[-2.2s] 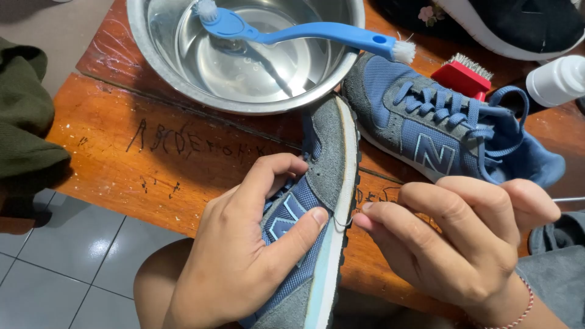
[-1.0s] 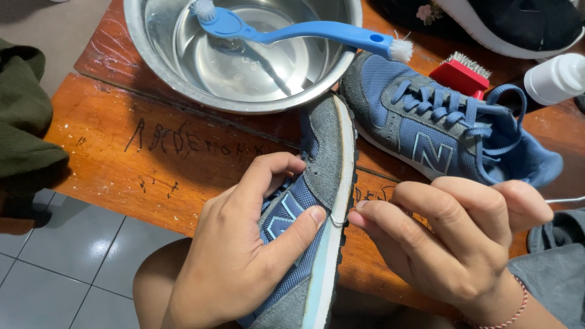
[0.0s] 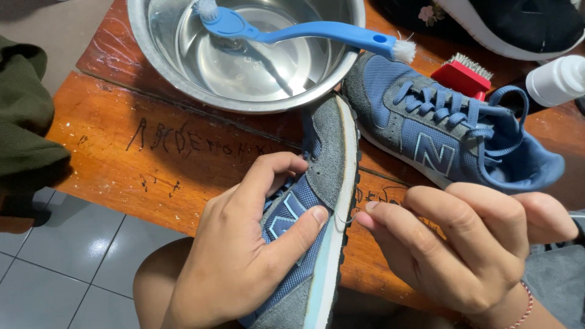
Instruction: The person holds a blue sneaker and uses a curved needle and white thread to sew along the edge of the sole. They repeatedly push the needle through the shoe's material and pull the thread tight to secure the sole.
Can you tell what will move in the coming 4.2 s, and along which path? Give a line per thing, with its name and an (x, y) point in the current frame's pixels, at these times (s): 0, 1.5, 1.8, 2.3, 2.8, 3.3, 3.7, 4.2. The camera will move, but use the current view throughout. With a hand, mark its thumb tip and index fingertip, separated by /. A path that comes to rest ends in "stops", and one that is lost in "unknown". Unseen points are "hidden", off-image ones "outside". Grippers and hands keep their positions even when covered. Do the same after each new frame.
blue and grey sneaker: (306, 212) (306, 212) (310, 213) (315, 216) (328, 231) (328, 232) (331, 235) (333, 236)
double-ended curved metal needle pick: (471, 212) (470, 207) (475, 193) (493, 187) (515, 198) (529, 201) (534, 203) (536, 203)
left hand: (318, 212)/(304, 167) (322, 215)/(304, 168) (326, 219)/(307, 170) (330, 232)/(310, 177) (344, 255)/(325, 194) (346, 255)/(325, 197) (349, 258)/(324, 201) (354, 256)/(327, 203)
right hand: (365, 208)/(375, 205) (369, 219)/(389, 217) (392, 191)/(393, 187) (407, 180)/(402, 177) (423, 183)/(402, 192) (436, 189)/(407, 198) (430, 191)/(409, 198) (428, 192)/(407, 193)

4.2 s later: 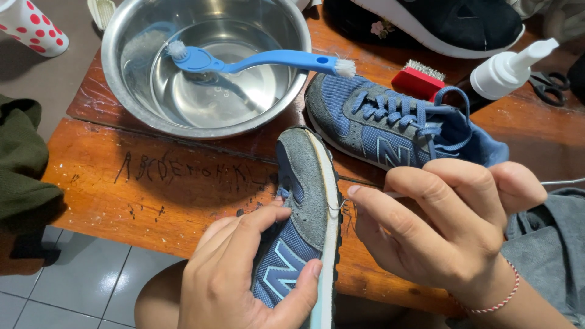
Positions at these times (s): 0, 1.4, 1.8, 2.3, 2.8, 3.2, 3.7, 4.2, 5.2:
blue and grey sneaker: (295, 241) (295, 241) (295, 241) (294, 241) (294, 241) (295, 242) (295, 241) (312, 242) (325, 250)
double-ended curved metal needle pick: (457, 191) (455, 190) (456, 190) (456, 189) (457, 188) (463, 182) (466, 177) (415, 172) (404, 220)
left hand: (317, 258)/(287, 212) (316, 259)/(286, 213) (315, 259)/(287, 212) (315, 260)/(287, 212) (315, 259)/(287, 212) (315, 260)/(286, 211) (312, 258)/(285, 209) (299, 277)/(298, 198) (296, 261)/(264, 135)
right hand: (368, 191)/(354, 194) (381, 186)/(355, 195) (379, 188)/(357, 198) (377, 183)/(355, 193) (377, 185)/(353, 197) (365, 182)/(362, 187) (371, 184)/(368, 179) (342, 216)/(338, 191) (354, 263)/(350, 221)

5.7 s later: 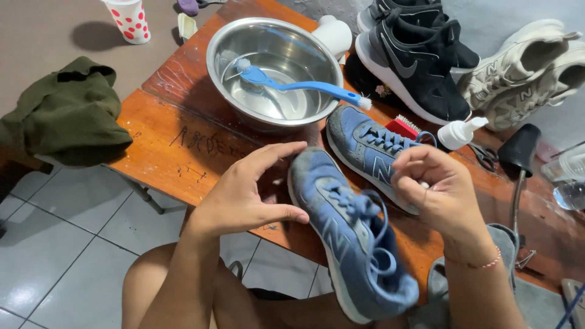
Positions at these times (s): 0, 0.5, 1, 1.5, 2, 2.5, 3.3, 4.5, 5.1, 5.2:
blue and grey sneaker: (347, 233) (346, 235) (362, 213) (357, 229) (337, 224) (337, 228) (336, 226) (296, 224) (321, 204) (320, 205)
double-ended curved metal needle pick: (425, 186) (398, 236) (422, 206) (447, 237) (423, 226) (387, 219) (409, 231) (402, 147) (409, 195) (411, 191)
left hand: (308, 221)/(308, 145) (302, 212)/(309, 169) (291, 199)/(280, 121) (288, 176)/(340, 174) (316, 184)/(299, 142) (338, 256)/(308, 142) (345, 273)/(295, 135) (312, 248)/(301, 149) (334, 222)/(337, 157) (335, 220)/(335, 158)
right hand: (397, 178)/(395, 170) (369, 255)/(344, 213) (396, 192)/(384, 163) (417, 228)/(403, 195) (399, 220)/(376, 223) (359, 219)/(358, 202) (354, 240)/(370, 229) (376, 158)/(344, 139) (364, 221)/(371, 207) (360, 213)/(368, 207)

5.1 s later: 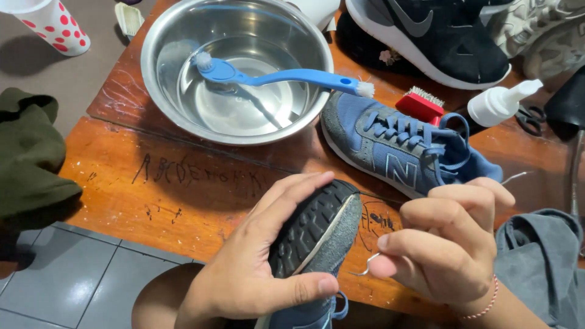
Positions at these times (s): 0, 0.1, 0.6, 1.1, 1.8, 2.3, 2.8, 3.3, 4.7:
double-ended curved metal needle pick: (439, 224) (440, 216) (457, 180) (447, 184) (454, 190) (456, 191) (465, 188) (469, 190) (456, 193)
left hand: (335, 286)/(333, 179) (337, 275)/(331, 179) (328, 259)/(320, 169) (327, 278)/(331, 178) (329, 280)/(330, 179) (328, 278)/(331, 178) (329, 278)/(330, 179) (330, 279)/(330, 178) (329, 277)/(335, 183)
right hand: (377, 267)/(386, 240) (372, 252)/(382, 239) (386, 192)/(390, 180) (390, 196)/(375, 187) (397, 201)/(366, 201) (398, 199)/(368, 199) (393, 189)/(374, 193) (396, 190)/(377, 193) (401, 198)/(366, 199)

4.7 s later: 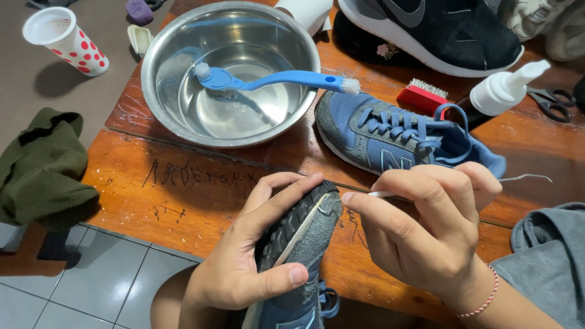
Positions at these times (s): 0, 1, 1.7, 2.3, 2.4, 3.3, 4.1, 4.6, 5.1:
double-ended curved metal needle pick: (434, 187) (438, 188) (449, 204) (444, 198) (443, 204) (444, 202) (446, 200) (441, 196) (442, 194)
right hand: (379, 194)/(345, 196) (378, 196)/(341, 193) (384, 203)/(351, 198) (365, 194)/(341, 202) (353, 205)/(343, 204) (374, 190)/(341, 198) (365, 195)/(344, 198) (368, 190)/(339, 196) (373, 197)/(342, 197)

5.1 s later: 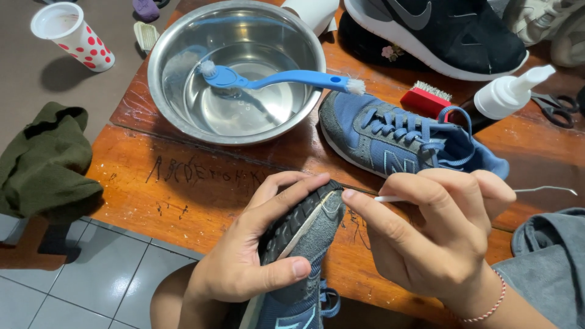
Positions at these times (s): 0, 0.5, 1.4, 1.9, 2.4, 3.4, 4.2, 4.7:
blue and grey sneaker: (299, 251) (298, 251) (298, 251) (299, 251) (298, 252) (298, 252) (312, 260) (313, 261)
double-ended curved metal needle pick: (448, 195) (450, 206) (455, 200) (453, 208) (447, 204) (451, 196) (391, 221) (411, 219)
left hand: (306, 265)/(324, 180) (305, 266)/(325, 179) (306, 265)/(324, 180) (307, 266)/(325, 180) (305, 266)/(323, 181) (306, 267)/(325, 181) (337, 283)/(336, 189) (330, 289)/(334, 191)
right hand: (378, 197)/(346, 196) (404, 197)/(357, 197) (390, 192)/(355, 188) (370, 198)/(354, 199) (365, 198)/(346, 194) (384, 193)/(352, 194) (349, 209)/(351, 206) (374, 209)/(367, 202)

